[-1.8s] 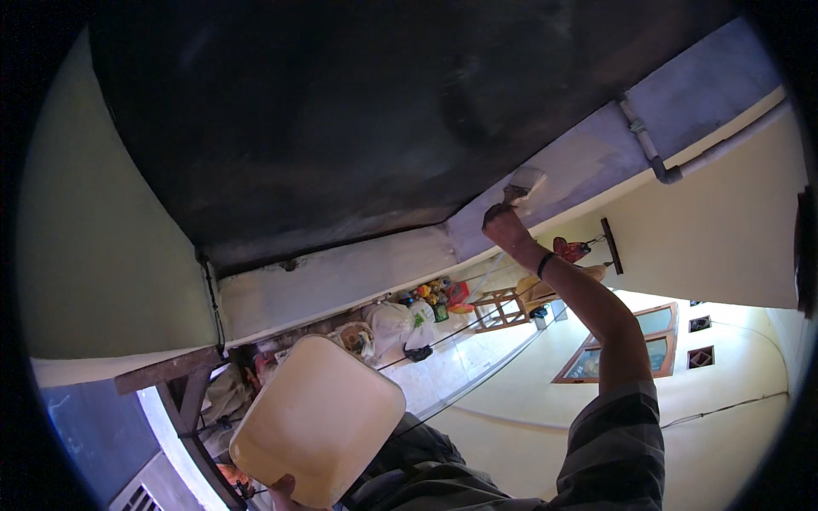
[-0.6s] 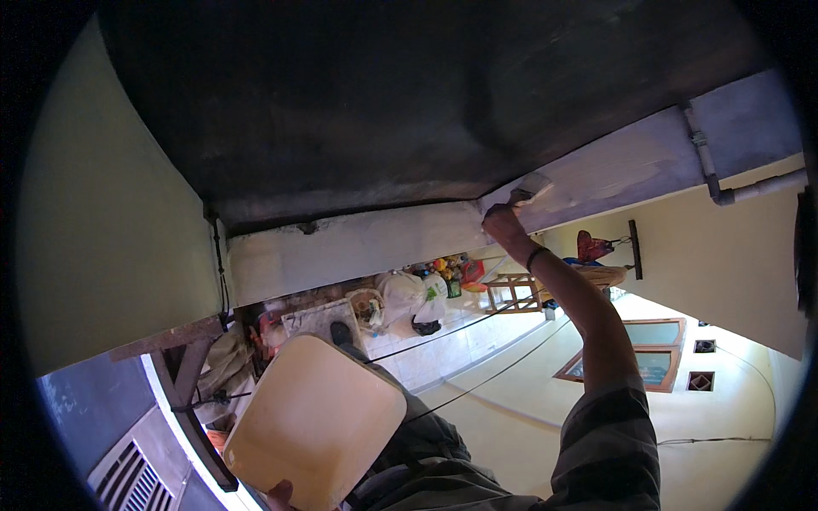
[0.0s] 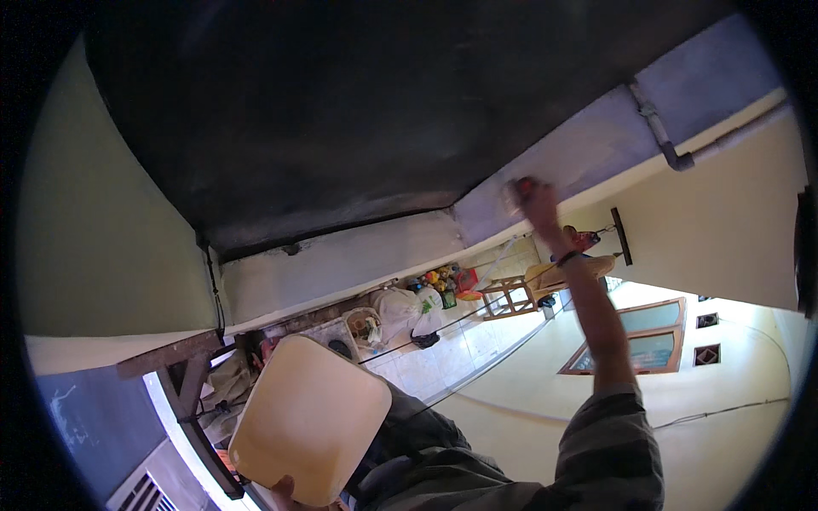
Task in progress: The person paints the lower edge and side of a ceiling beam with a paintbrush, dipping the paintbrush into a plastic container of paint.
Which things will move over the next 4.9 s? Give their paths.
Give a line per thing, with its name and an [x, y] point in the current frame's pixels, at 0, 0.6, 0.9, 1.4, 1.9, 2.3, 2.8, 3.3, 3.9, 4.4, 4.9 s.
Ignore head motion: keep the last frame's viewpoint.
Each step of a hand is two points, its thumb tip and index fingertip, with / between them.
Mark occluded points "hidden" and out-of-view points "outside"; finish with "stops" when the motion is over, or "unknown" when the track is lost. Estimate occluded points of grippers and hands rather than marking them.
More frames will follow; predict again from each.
paintbrush with orange-tipped handle: [520, 192] [505, 210] [640, 153] [608, 173] [571, 184] [579, 162] [582, 156] [521, 244] [469, 233] [449, 233] [449, 221]
cream plastic paint container: [311, 420] [321, 419] [315, 414] [303, 412] [302, 402] [316, 401] [304, 402] [301, 398] [312, 377] [301, 370] [310, 363]
left hand: [283, 474]/[275, 451] [317, 473]/[291, 467] [287, 470]/[282, 456] [302, 474]/[271, 458] [293, 460]/[269, 452] [291, 457]/[278, 440] [272, 457]/[272, 431] [286, 458]/[258, 432] [282, 439]/[269, 406] [271, 435]/[243, 404] [276, 428]/[249, 399]
right hand: [517, 185]/[524, 190] [502, 211]/[507, 212] [629, 151]/[631, 157] [604, 174]/[606, 173] [563, 194]/[568, 190] [573, 182]/[576, 178] [588, 164]/[588, 165] [550, 251]/[541, 250] [461, 237]/[463, 236] [443, 241]/[446, 237] [436, 227]/[440, 228]

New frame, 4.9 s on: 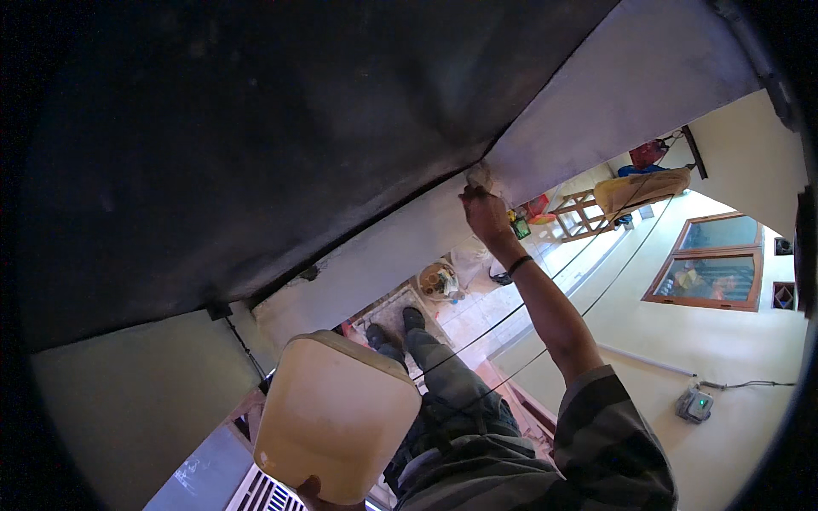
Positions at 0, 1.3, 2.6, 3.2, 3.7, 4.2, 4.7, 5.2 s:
paintbrush with orange-tipped handle: [477, 187] [458, 198] [489, 188] [485, 182] [509, 223] [509, 226] [499, 210] [455, 244]
cream plastic paint container: [336, 416] [331, 432] [329, 443] [322, 444] [318, 453] [312, 453] [317, 461] [299, 466]
left hand: [311, 487]/[289, 461] [333, 490]/[297, 486] [353, 485]/[306, 510] [348, 484]/[313, 510] [342, 494]/[299, 506] [334, 494]/outside outside/[285, 495] outside/[279, 503]
right hand: [461, 198]/[468, 197] [454, 207]/[458, 203] [474, 196]/[478, 196] [473, 194]/[478, 193] [498, 231]/[502, 220] [502, 239]/[505, 227] [495, 220]/[496, 214] [464, 244]/[462, 240]

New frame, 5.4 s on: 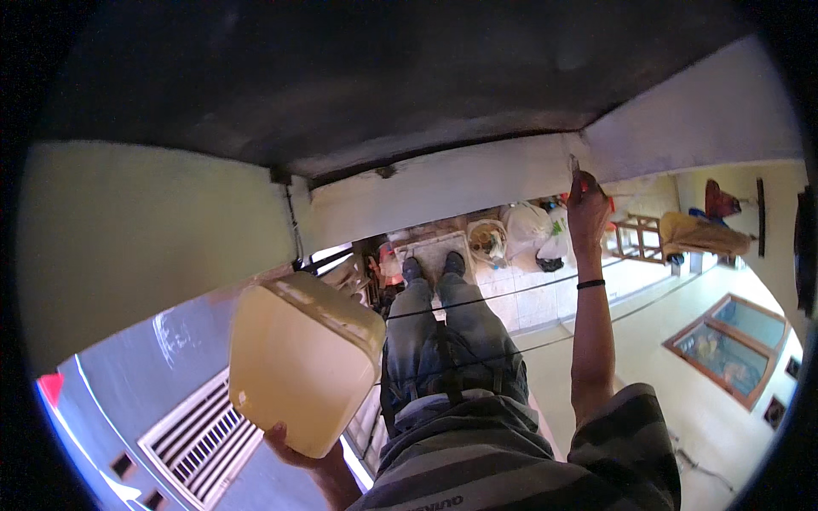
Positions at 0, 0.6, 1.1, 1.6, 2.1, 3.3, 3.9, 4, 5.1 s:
paintbrush with orange-tipped handle: [576, 174] [351, 305] [333, 338] [428, 217] [386, 181] [380, 190] [387, 186] stops
cream plastic paint container: [305, 363] [345, 340] [342, 334] [341, 314] [317, 348] [310, 365] [311, 372] [312, 372] hidden
left hand: [280, 426]/[269, 389] [324, 387]/[314, 356] [328, 373]/[306, 332] [325, 363]/[318, 340] [295, 396]/[295, 371] [285, 414]/[289, 385] [287, 421]/[291, 391] [287, 422]/[291, 392] unknown
right hand: [568, 183]/[571, 180] [409, 295]/[407, 285] [339, 323]/[352, 322] [490, 189]/[475, 194] [390, 195]/[394, 185] [387, 209]/[387, 195] [402, 202]/[399, 189] [401, 202]/[400, 191] [391, 191]/[397, 186]

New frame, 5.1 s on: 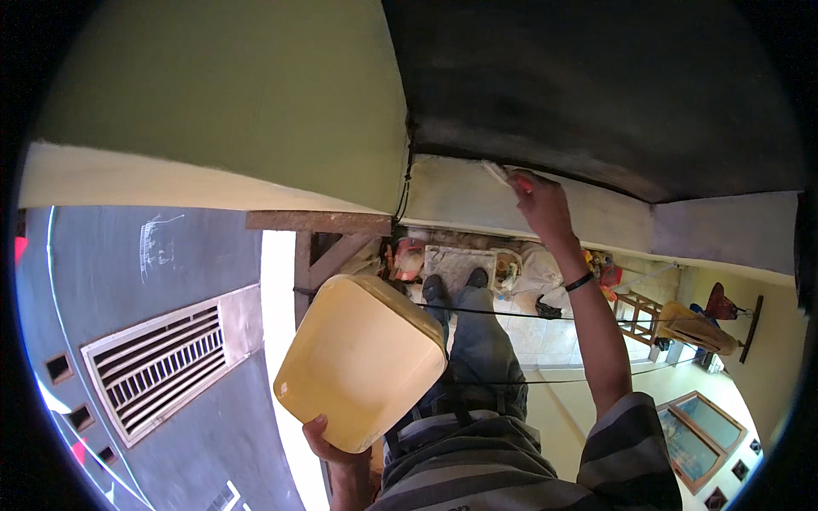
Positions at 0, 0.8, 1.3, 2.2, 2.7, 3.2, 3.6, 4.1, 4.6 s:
paintbrush with orange-tipped handle: [506, 176] [507, 165] [516, 169] [502, 166] [510, 175] [494, 178] [515, 193] [516, 179] [492, 169]
right hand: [513, 188]/[516, 186] [531, 175]/[527, 166] [532, 177]/[530, 165] [519, 173]/[517, 166] [524, 188]/[516, 175] [503, 199]/[506, 183] [502, 210]/[510, 202] [532, 168]/[526, 176] [491, 160]/[496, 166]

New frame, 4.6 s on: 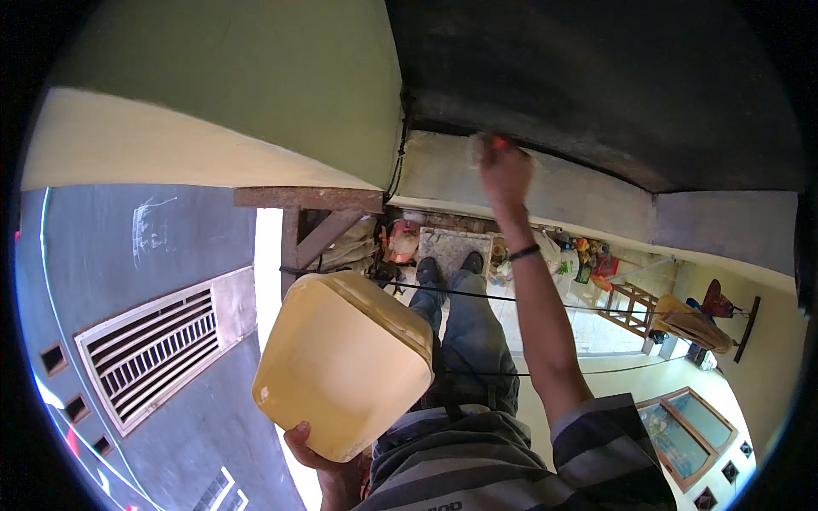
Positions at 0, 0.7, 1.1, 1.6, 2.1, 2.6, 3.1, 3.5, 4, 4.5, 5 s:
paintbrush with orange-tipped handle: [488, 147] [461, 145] [437, 135] [432, 137] [426, 142] [427, 173] [421, 184] [425, 178] [436, 183] [438, 165] [432, 153]
cream plastic paint container: [344, 364] [344, 361] [351, 359] [354, 361] [361, 362] [363, 362] [360, 356] [356, 358] [350, 358] [361, 353] [364, 347]
left hand: [296, 425]/[301, 381] [299, 419]/[306, 380] [304, 417]/[310, 378] [306, 419]/[311, 377] [312, 422]/[320, 378] [318, 423]/[321, 378] [312, 421]/[323, 377] [318, 425]/[317, 383] [322, 432]/[304, 391] [367, 414]/[317, 385] [376, 412]/[315, 392]
right hand: [488, 137]/[493, 144] [491, 134]/[487, 143] [453, 131]/[452, 137] [446, 125]/[448, 134] [438, 126]/[440, 136] [441, 163]/[442, 169] [437, 180]/[436, 180] [451, 176]/[444, 178] [471, 186]/[455, 187] [469, 160]/[451, 166] [472, 149]/[453, 158]

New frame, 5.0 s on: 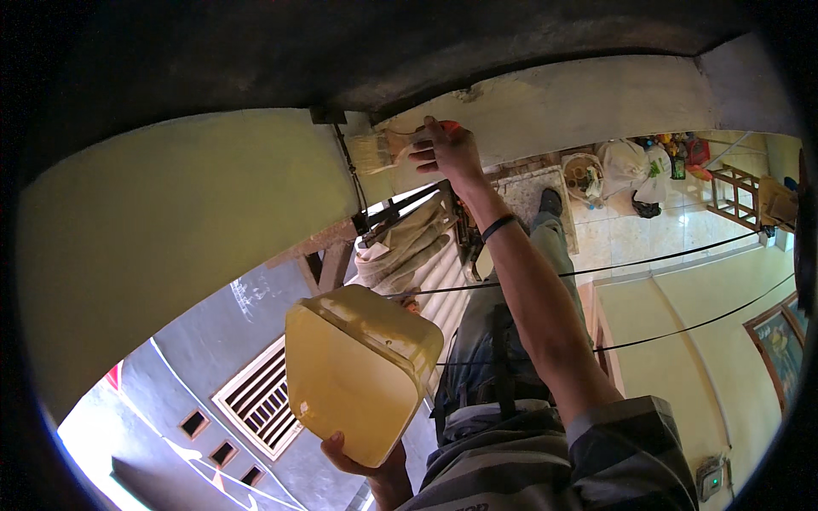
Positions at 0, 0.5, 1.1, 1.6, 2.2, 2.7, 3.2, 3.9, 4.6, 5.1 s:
paintbrush with orange-tipped handle: [391, 146] [392, 135] [387, 130] [368, 123] [374, 123] [398, 128] [373, 132] [393, 138] [390, 119] [382, 144]
left hand: [372, 427]/[324, 414] [370, 432]/[323, 423] [337, 437]/[330, 399] [328, 438]/[332, 397] [328, 438]/[333, 400] [327, 437]/[332, 398] [331, 437]/[335, 399] [333, 441]/[335, 414] [339, 438]/[323, 413] [338, 435]/[327, 406]
right hand: [429, 118]/[421, 136] [434, 107]/[422, 123] [387, 120]/[395, 122] [375, 107]/[381, 106] [384, 107]/[387, 101] [402, 109]/[406, 109] [390, 112]/[396, 112] [437, 97]/[429, 112] [424, 93]/[419, 104] [384, 130]/[392, 134]

